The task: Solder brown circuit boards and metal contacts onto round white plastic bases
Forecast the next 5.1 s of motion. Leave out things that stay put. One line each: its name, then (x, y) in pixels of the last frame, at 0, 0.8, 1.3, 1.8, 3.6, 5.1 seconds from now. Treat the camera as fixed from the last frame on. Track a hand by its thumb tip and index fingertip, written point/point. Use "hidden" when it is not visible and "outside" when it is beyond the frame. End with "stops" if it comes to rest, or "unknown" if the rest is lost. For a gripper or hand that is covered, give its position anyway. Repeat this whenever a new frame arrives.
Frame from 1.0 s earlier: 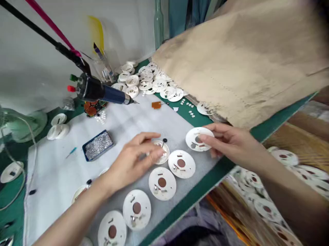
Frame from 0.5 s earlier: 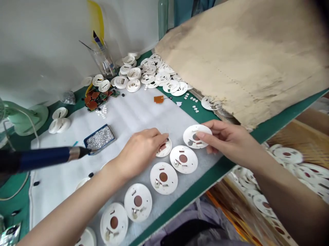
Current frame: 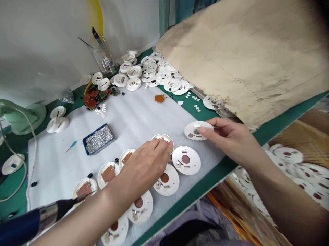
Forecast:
round white plastic cover with center hole: (198, 131) (165, 143) (162, 143) stops
round white plastic cover with center hole: hidden hidden hidden hidden (183, 149) (135, 159)
left hand: (166, 157)/(172, 146) (162, 152)/(160, 141) (154, 160)/(161, 150) (129, 163)/(137, 147) (139, 156)/(145, 153) (137, 170)/(128, 147)
right hand: (197, 129)/(200, 133) (164, 140)/(160, 135) (177, 166)/(171, 167) (182, 106)/(177, 105) (179, 151)/(188, 147) (139, 157)/(137, 147)

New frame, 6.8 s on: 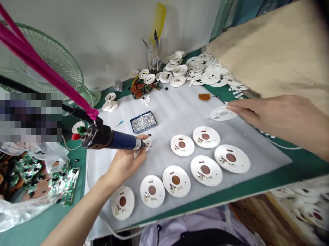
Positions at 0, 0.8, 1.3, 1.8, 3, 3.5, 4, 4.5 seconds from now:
round white plastic cover with center hole: hidden (216, 131) (208, 139) (210, 147) (177, 157) (156, 156) stops
left hand: (143, 148)/(147, 139) (150, 149)/(155, 141) (168, 148)/(164, 149) (153, 161)/(163, 160) (154, 170)/(165, 162) (158, 166)/(153, 146) (155, 164)/(156, 156) (138, 168)/(145, 162)

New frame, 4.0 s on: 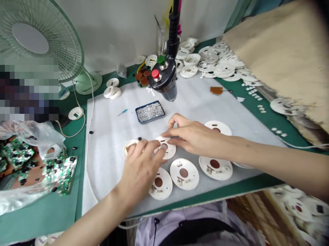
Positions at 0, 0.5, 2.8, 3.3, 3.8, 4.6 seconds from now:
round white plastic cover with center hole: hidden hidden hidden hidden (186, 147) (145, 147)
left hand: (162, 157)/(165, 148) (145, 159)/(153, 153) (136, 152)/(140, 153) (132, 168)/(145, 160) (128, 181)/(144, 160) (137, 172)/(144, 160)
right hand: (170, 141)/(164, 140) (204, 135)/(187, 132) unknown

